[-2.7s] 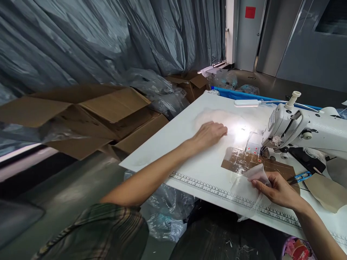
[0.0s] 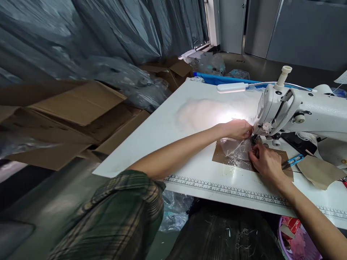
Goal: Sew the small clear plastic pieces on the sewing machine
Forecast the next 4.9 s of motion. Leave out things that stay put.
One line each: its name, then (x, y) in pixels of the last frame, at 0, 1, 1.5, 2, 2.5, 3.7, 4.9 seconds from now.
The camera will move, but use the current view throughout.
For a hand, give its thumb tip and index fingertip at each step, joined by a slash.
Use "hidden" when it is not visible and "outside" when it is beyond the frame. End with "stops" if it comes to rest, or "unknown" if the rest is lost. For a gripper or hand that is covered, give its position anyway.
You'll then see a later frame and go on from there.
sheer translucent piece: (237, 149) (247, 154) (247, 155) (248, 155) (248, 152) (247, 149) (248, 146)
left hand: (248, 136)/(248, 135) (247, 154)/(244, 156) (245, 154)/(243, 156) (246, 161)/(246, 158) (246, 157)/(244, 159) (245, 158)/(243, 159) (246, 156)/(246, 147)
right hand: (250, 151)/(251, 152) (258, 151)/(249, 145) (258, 155)/(249, 148) (258, 155)/(250, 148) (258, 153)/(250, 147) (260, 156)/(248, 151) (257, 160)/(247, 156)

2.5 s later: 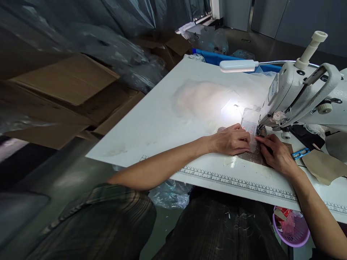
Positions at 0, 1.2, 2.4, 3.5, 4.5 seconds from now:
sheer translucent piece: (250, 143) (250, 140) (252, 137) (252, 133) (252, 131)
left hand: (249, 149)/(246, 149) (248, 150)/(245, 150) (249, 147)/(249, 138) (252, 141)/(254, 133) (246, 147)/(249, 146)
right hand: (262, 145)/(254, 138) (264, 148)/(252, 142) (260, 152)/(250, 147) (261, 147)/(252, 142) (261, 147)/(252, 141)

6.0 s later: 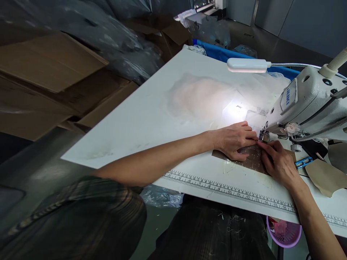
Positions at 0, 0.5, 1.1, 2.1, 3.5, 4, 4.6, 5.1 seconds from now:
sheer translucent piece: (256, 130) (256, 128) (256, 125) (253, 124) hidden hidden hidden hidden
sheer translucent piece: hidden hidden hidden hidden (211, 99) (202, 122) (239, 151) (242, 153)
left hand: (248, 155)/(254, 147) (251, 153)/(255, 140) (253, 150)/(255, 135) (250, 121)/(254, 119) (217, 92)/(223, 90) (212, 128)/(208, 126) (236, 134)/(234, 131) (243, 141)/(241, 139)
right hand: (263, 151)/(257, 141) (266, 150)/(259, 142) (275, 155)/(272, 147) (277, 163)/(271, 156) (274, 166)/(268, 159) (273, 167)/(268, 160) (274, 164)/(267, 158) (272, 166)/(265, 156)

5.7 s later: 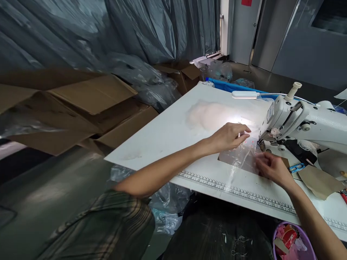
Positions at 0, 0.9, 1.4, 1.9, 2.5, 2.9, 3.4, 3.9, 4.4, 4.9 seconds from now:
sheer translucent piece: (242, 154) (244, 162) (248, 163) (249, 162) (249, 161) (251, 159) (252, 155) (251, 154) (251, 151) (251, 149)
left hand: (247, 135)/(249, 134) (252, 158)/(255, 157) (252, 153)/(252, 158) (251, 155)/(250, 159) (252, 155)/(249, 157) (252, 156)/(251, 158) (252, 157)/(250, 160) (252, 156)/(251, 157) (252, 153)/(252, 152) (254, 148)/(253, 148)
right hand: (254, 159)/(253, 159) (257, 162)/(253, 161) (264, 154)/(258, 150) (261, 157)/(254, 152) (261, 157)/(255, 151) (262, 158)/(254, 153) (263, 159)/(254, 153) (259, 165)/(251, 160) (259, 164)/(252, 160) (260, 160)/(253, 155)

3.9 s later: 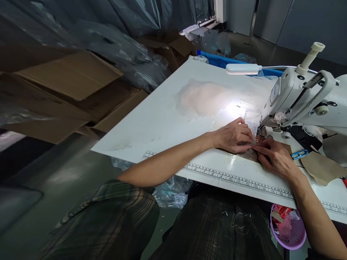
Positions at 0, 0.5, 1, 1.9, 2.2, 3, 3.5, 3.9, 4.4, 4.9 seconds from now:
sheer translucent piece: (251, 141) (251, 138) (251, 135) (252, 133) (252, 132) (253, 132) (253, 127) (253, 125) (253, 123) (253, 121)
left hand: (251, 143)/(250, 144) (251, 140)/(252, 138) (255, 135)/(253, 134) (254, 136)/(257, 135) (254, 136)/(256, 134) (249, 147)/(250, 146) (248, 147)/(250, 146) (250, 146)/(250, 141) (253, 144)/(252, 134) (253, 143)/(252, 134)
right hand: (259, 152)/(250, 147) (259, 151)/(251, 148) (260, 147)/(253, 142) (259, 149)/(252, 143) (259, 148)/(253, 142) (261, 147)/(253, 142) (260, 147)/(254, 140) (260, 144)/(255, 137) (263, 140)/(259, 137) (274, 128)/(266, 140)

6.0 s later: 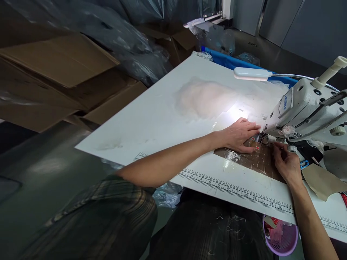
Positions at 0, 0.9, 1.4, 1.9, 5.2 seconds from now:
sheer translucent piece: (256, 125) (262, 105) hidden hidden hidden
left hand: (256, 148)/(259, 135) (258, 111)/(257, 112) (254, 120)/(248, 119) (207, 101)/(212, 101) (207, 108)/(209, 102)
right hand: (273, 145)/(274, 146) (272, 145)/(271, 144) (272, 148)/(268, 142) (268, 151)/(266, 144) (291, 142)/(287, 141)

